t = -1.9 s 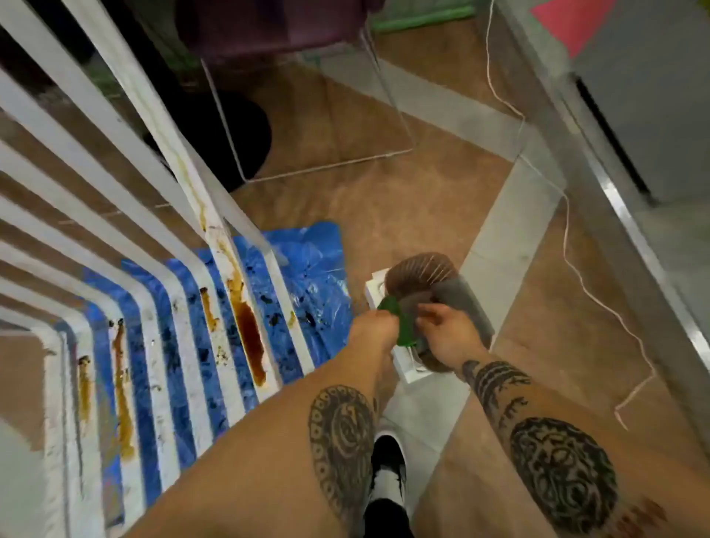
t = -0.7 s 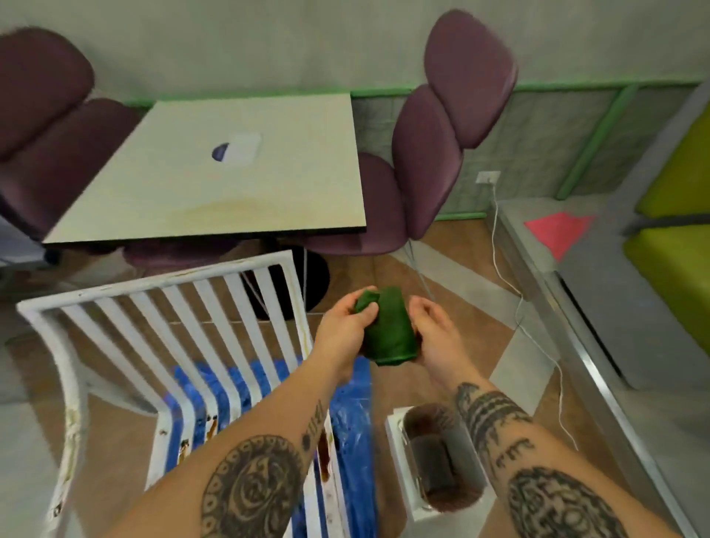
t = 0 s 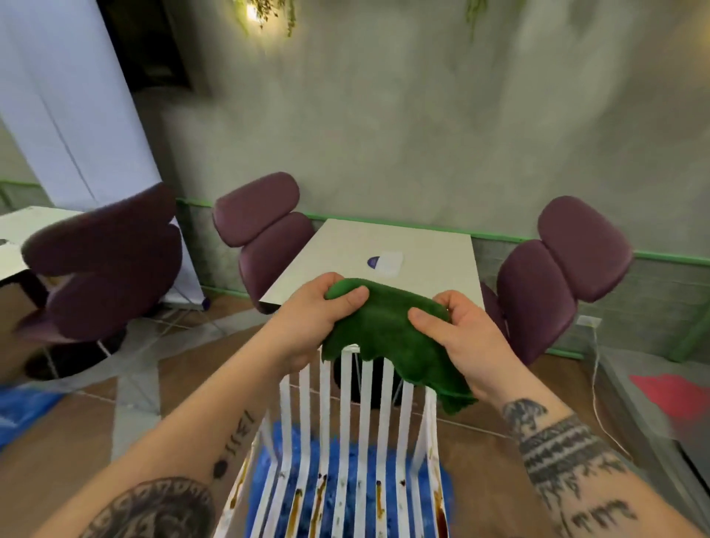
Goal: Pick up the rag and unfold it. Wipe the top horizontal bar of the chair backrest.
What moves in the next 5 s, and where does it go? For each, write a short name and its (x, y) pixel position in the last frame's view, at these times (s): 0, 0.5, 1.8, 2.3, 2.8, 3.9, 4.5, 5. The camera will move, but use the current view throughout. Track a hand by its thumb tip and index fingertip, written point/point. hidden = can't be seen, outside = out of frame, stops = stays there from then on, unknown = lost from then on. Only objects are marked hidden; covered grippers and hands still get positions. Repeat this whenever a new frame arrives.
green cloth rag: (390, 333) (282, 402) (306, 404) (257, 333) (266, 351) (281, 352) (255, 364) (254, 374)
left hand: (370, 292)/(358, 298) (262, 365)/(260, 361) (239, 391)/(245, 387) (250, 339)/(256, 335) (255, 335)/(261, 337) stops
right hand: (407, 313)/(422, 317) (304, 373)/(301, 381) (312, 381)/(310, 377) (262, 337)/(259, 327) (267, 341)/(266, 336) (281, 345)/(280, 338) (257, 364)/(258, 354) (256, 376)/(254, 368)

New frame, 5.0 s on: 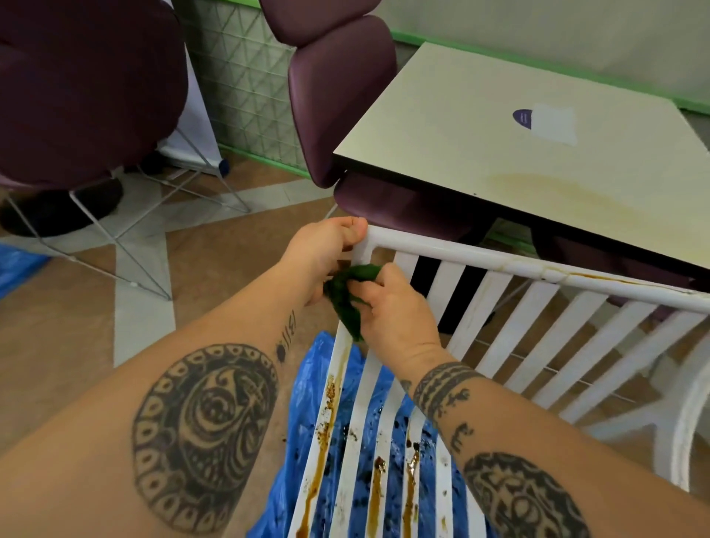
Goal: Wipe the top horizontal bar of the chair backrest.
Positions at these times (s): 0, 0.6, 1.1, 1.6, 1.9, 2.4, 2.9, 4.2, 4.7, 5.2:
green cloth rag: (347, 295) (337, 361) (415, 245) (533, 274) (480, 274) (520, 261) (527, 251) (597, 277) (638, 246) (651, 288)
left hand: (365, 225)/(371, 228) (367, 226)/(371, 226) (391, 167)/(397, 172) (441, 214)/(427, 236) (458, 215)/(446, 243) (473, 221)/(448, 249) (497, 228)/(481, 249) (513, 239)/(486, 248) (516, 240)/(490, 252) (511, 236)/(482, 240)
right hand: (353, 301)/(347, 282) (354, 369)/(340, 354) (431, 239)/(424, 218) (570, 252)/(558, 268) (492, 263)/(488, 240) (548, 239)/(549, 258) (540, 257)/(548, 267) (622, 289)/(609, 264) (666, 230)/(654, 252) (675, 303)/(676, 272)

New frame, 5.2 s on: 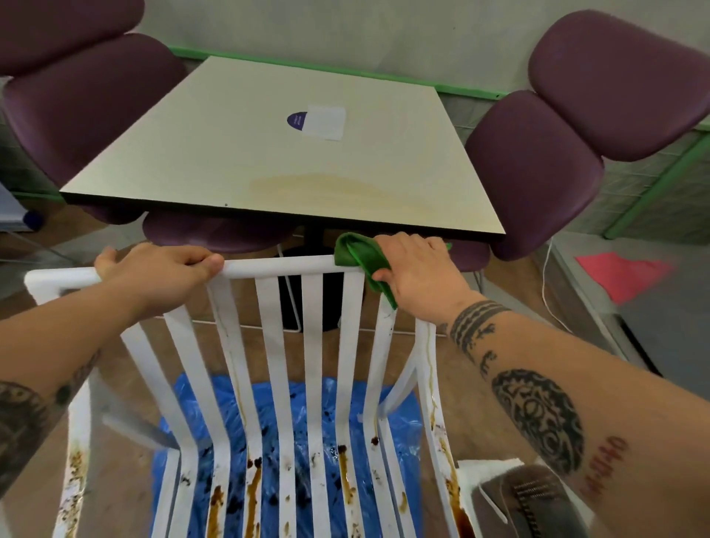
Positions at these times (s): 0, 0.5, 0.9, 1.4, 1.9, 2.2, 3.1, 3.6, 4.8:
green cloth rag: (363, 258) (402, 226) (407, 259) (456, 286) (401, 285) (396, 302) (433, 278) (437, 292) (436, 418)
left hand: (216, 245)/(212, 252) (218, 249)/(213, 249) (218, 250)/(215, 261) (228, 249)/(231, 254) (348, 251)/(346, 247) stops
right hand: (377, 267)/(379, 240) (414, 225)/(422, 233) (414, 254)/(416, 253) (468, 278)/(470, 279) (417, 272)/(408, 273) (400, 304)/(407, 284) (435, 298)/(443, 266) (452, 309)/(447, 276) (458, 425)/(435, 403)

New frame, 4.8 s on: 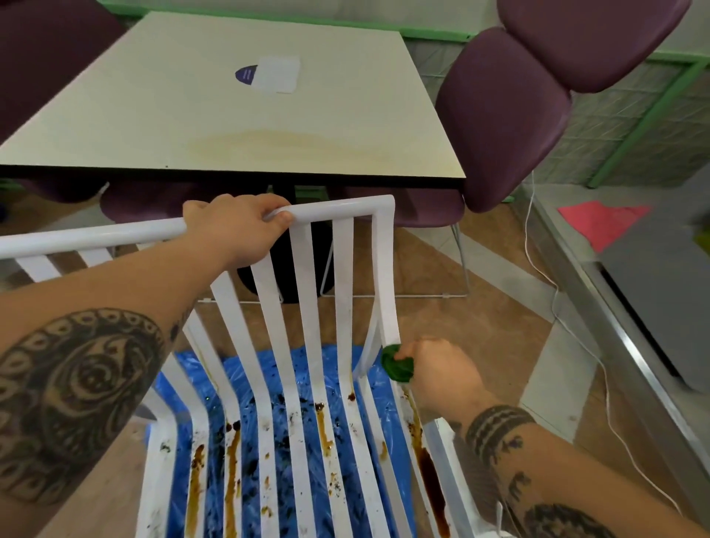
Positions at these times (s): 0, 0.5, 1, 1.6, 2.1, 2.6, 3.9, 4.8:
green cloth rag: (396, 364) (334, 277) (334, 326) (148, 273) (119, 282) (157, 270) (194, 347) (245, 220)
left hand: (289, 201)/(287, 194) (286, 202)/(285, 200) (282, 205)/(289, 199) (52, 224)/(75, 233) (51, 226)/(75, 233) (47, 224)/(76, 227) (7, 230)/(53, 234) (49, 222)/(49, 233)
right hand: (417, 368)/(396, 350) (334, 273)/(344, 258) (336, 322)/(339, 317) (147, 278)/(150, 246) (127, 280)/(131, 252) (152, 271)/(167, 263) (195, 364)/(191, 346) (250, 207)/(264, 214)

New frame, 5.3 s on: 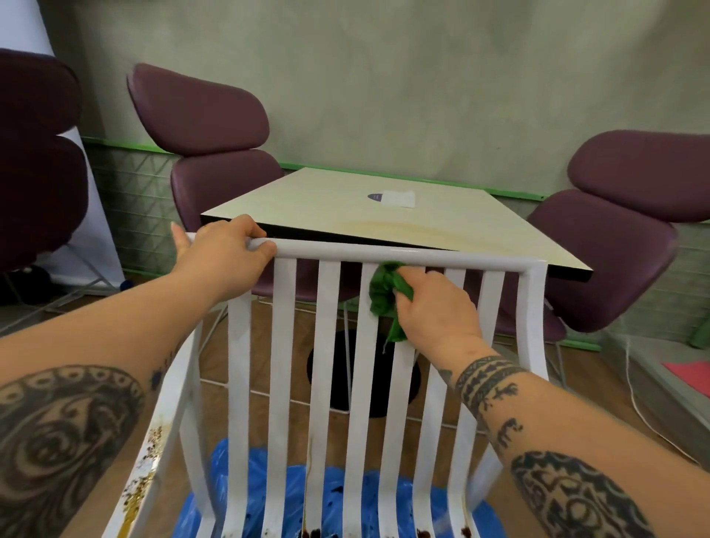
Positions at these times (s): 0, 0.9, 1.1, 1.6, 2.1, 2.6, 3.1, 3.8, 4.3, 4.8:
green cloth rag: (388, 295) outside outside hidden outside (248, 387) (237, 274) (318, 299) (348, 387) hidden
left hand: (269, 238)/(262, 242) (388, 522)/outside outside unknown
right hand: (396, 285)/(391, 273) outside outside/(499, 533) unknown

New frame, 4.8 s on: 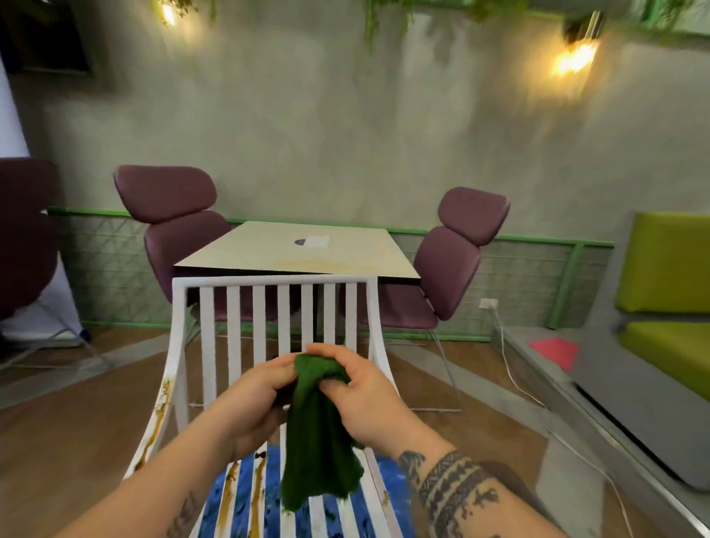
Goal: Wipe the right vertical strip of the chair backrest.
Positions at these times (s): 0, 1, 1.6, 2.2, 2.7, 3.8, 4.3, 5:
green cloth rag: (316, 433) (401, 472) (372, 350) (372, 442) (358, 507) (369, 404) (336, 474) (416, 357)
left hand: (307, 369)/(326, 368) (299, 305)/(322, 284) (240, 213)/(269, 228) (318, 433)/(309, 430) (287, 440)/(262, 432) (277, 356)/(281, 366) (334, 413)/(335, 422) (360, 369)/(364, 364)
right hand: (321, 375)/(304, 345) (418, 400)/(426, 396) (445, 279)/(424, 294) (426, 396)/(433, 370) (423, 455)/(439, 458) (447, 333)/(446, 342) (374, 388)/(351, 401) (415, 338)/(413, 341)

